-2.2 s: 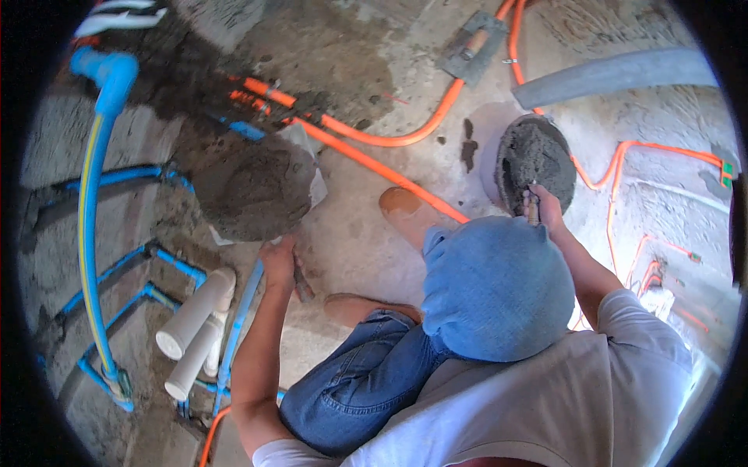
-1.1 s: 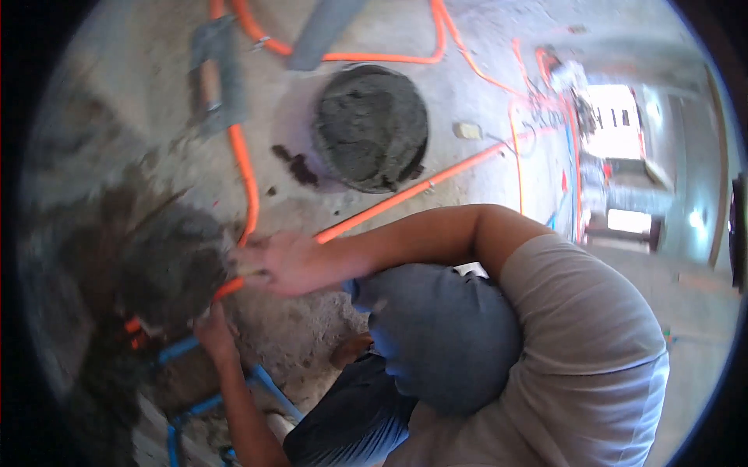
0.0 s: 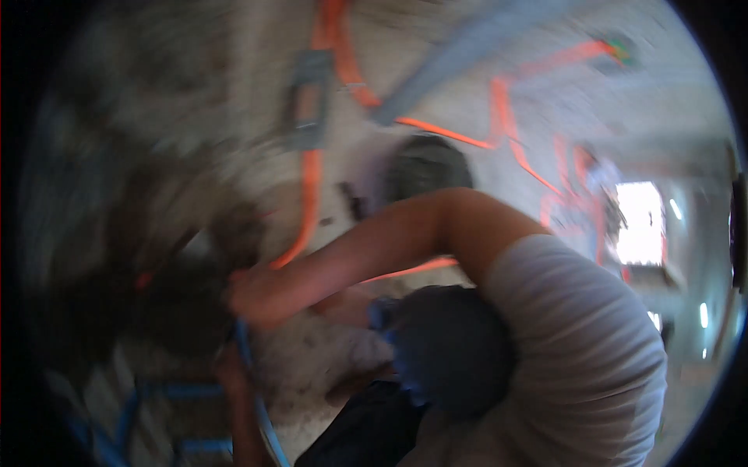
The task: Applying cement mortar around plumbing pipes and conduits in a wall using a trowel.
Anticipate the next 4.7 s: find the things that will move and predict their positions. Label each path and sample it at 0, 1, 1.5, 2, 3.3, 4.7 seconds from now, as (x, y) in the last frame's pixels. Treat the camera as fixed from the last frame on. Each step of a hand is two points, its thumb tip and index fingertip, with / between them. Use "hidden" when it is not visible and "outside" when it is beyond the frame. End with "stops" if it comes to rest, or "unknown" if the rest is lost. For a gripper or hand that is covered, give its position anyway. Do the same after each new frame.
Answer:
pointed trowel with wooden handle: (216, 274) (224, 368) (192, 319) (205, 256) (96, 207) (215, 269)
square mortar hawk with handle: (187, 301) (219, 357) (185, 333) (217, 298) (151, 316) (192, 278)
left hand: (241, 342)/(233, 334) (263, 366)/(257, 366) (249, 361)/(249, 367) (289, 335)/(290, 339) (206, 313)/(212, 318) (241, 349)/(227, 348)
right hand: (258, 308)/(257, 302) (254, 363)/(226, 346) (247, 306)/(220, 286) (237, 210)/(194, 214) (152, 223)/(160, 185) (255, 248)/(231, 233)

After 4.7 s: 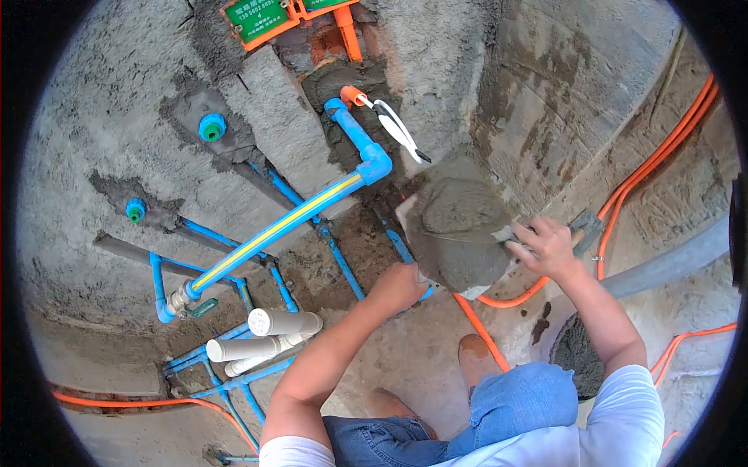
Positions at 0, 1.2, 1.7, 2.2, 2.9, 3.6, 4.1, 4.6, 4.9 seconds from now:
pointed trowel with wooden handle: (491, 233) (392, 50) (415, 70) (499, 247) (591, 344) (520, 371) (547, 316) (592, 358) (568, 374)
square mortar hawk with handle: (456, 231) (391, 186) (391, 197) (421, 229) (442, 262) (412, 257) (416, 259) (420, 262) (422, 266)
left hand: (422, 285)/(413, 277) (426, 225)/(423, 231) (423, 240)/(420, 244) (429, 280)/(422, 283) (425, 307)/(420, 305) (404, 304)/(397, 304) (404, 306)/(397, 306) stops
right hand: (514, 247)/(516, 229) (430, 54)/(444, 59) (447, 92)/(460, 88) (523, 259)/(519, 276) (592, 362)/(598, 365) (507, 388)/(510, 389) (546, 323)/(537, 329) (591, 379)/(591, 388) (566, 373)/(565, 385)

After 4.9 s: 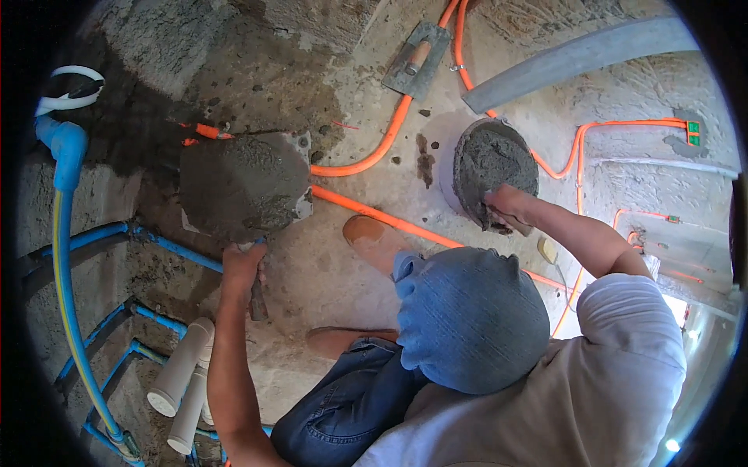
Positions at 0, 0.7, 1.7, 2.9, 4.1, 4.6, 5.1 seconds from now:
pointed trowel with wooden handle: (489, 201) (511, 155) (498, 191) (220, 186) (287, 134) (308, 65) hidden
square mortar hawk with handle: (245, 186) (249, 181) (286, 182) (187, 200) (196, 148) (239, 128) (199, 149)
left hand: (262, 246)/(258, 250) (269, 242)/(263, 246) (304, 245)/(296, 249) (242, 225)/(246, 238) (246, 214)/(246, 229) (277, 205)/(274, 208) (251, 201)/(256, 220)
right hand: (485, 201)/(493, 213) (512, 186)/(518, 187) (501, 183)/(497, 195) (263, 203)/(262, 183) (345, 131)/(330, 110) (370, 52)/(354, 22) unknown

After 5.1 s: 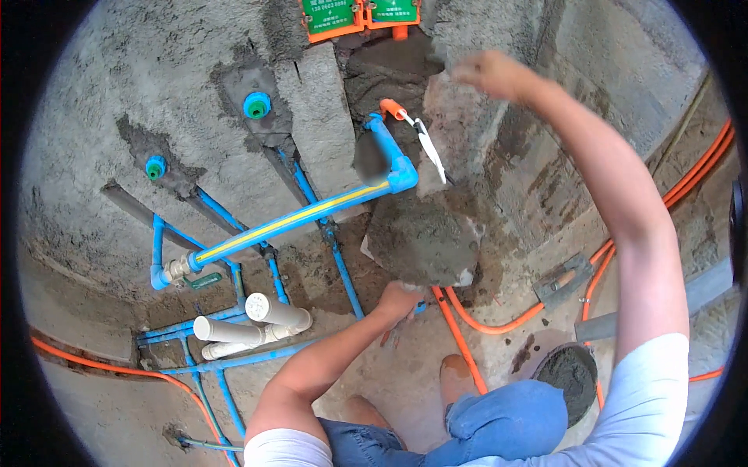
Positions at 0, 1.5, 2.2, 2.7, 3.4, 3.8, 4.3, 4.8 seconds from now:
pointed trowel with wooden handle: (415, 61) (487, 254) (479, 152) (456, 60) (527, 144) (414, 72) (461, 77) (436, 157)
square mortar hawk with handle: (423, 242) (445, 257) (420, 244) (411, 228) (417, 218) (419, 205) (402, 206) (394, 212)
left hand: (423, 293)/(417, 304) (413, 301)/(404, 301) (418, 297)/(411, 306) (419, 279)/(415, 284) (436, 267)/(433, 269) (443, 248)/(439, 250) (426, 248)/(426, 249) (421, 254)/(420, 258)
right hand: (461, 87)/(463, 83) (510, 274)/(515, 255) (516, 185)/(517, 155) (485, 88)/(495, 108) (528, 202)/(530, 201) (453, 89)/(472, 83) (476, 116)/(478, 134) (450, 198)/(460, 186)

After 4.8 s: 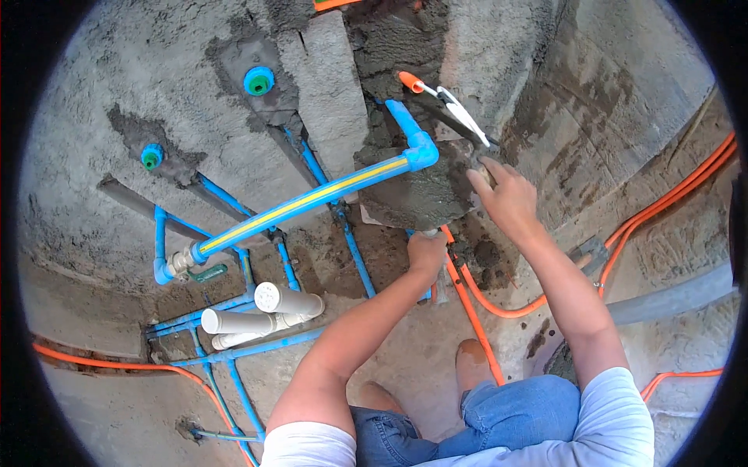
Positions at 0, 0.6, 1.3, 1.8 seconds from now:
pointed trowel with wooden handle: (462, 131) (482, 172) (501, 34) (496, 30)
square mortar hawk with handle: (415, 189) (405, 192) (425, 201) (429, 191)
left hand: (443, 233)/(441, 238) (431, 231)/(431, 242) (439, 246)/(434, 254) (449, 237)/(448, 242)
right hand: (476, 176)/(486, 163) (493, 207)/(500, 194) (524, 63)/(531, 69) (522, 73)/(532, 66)

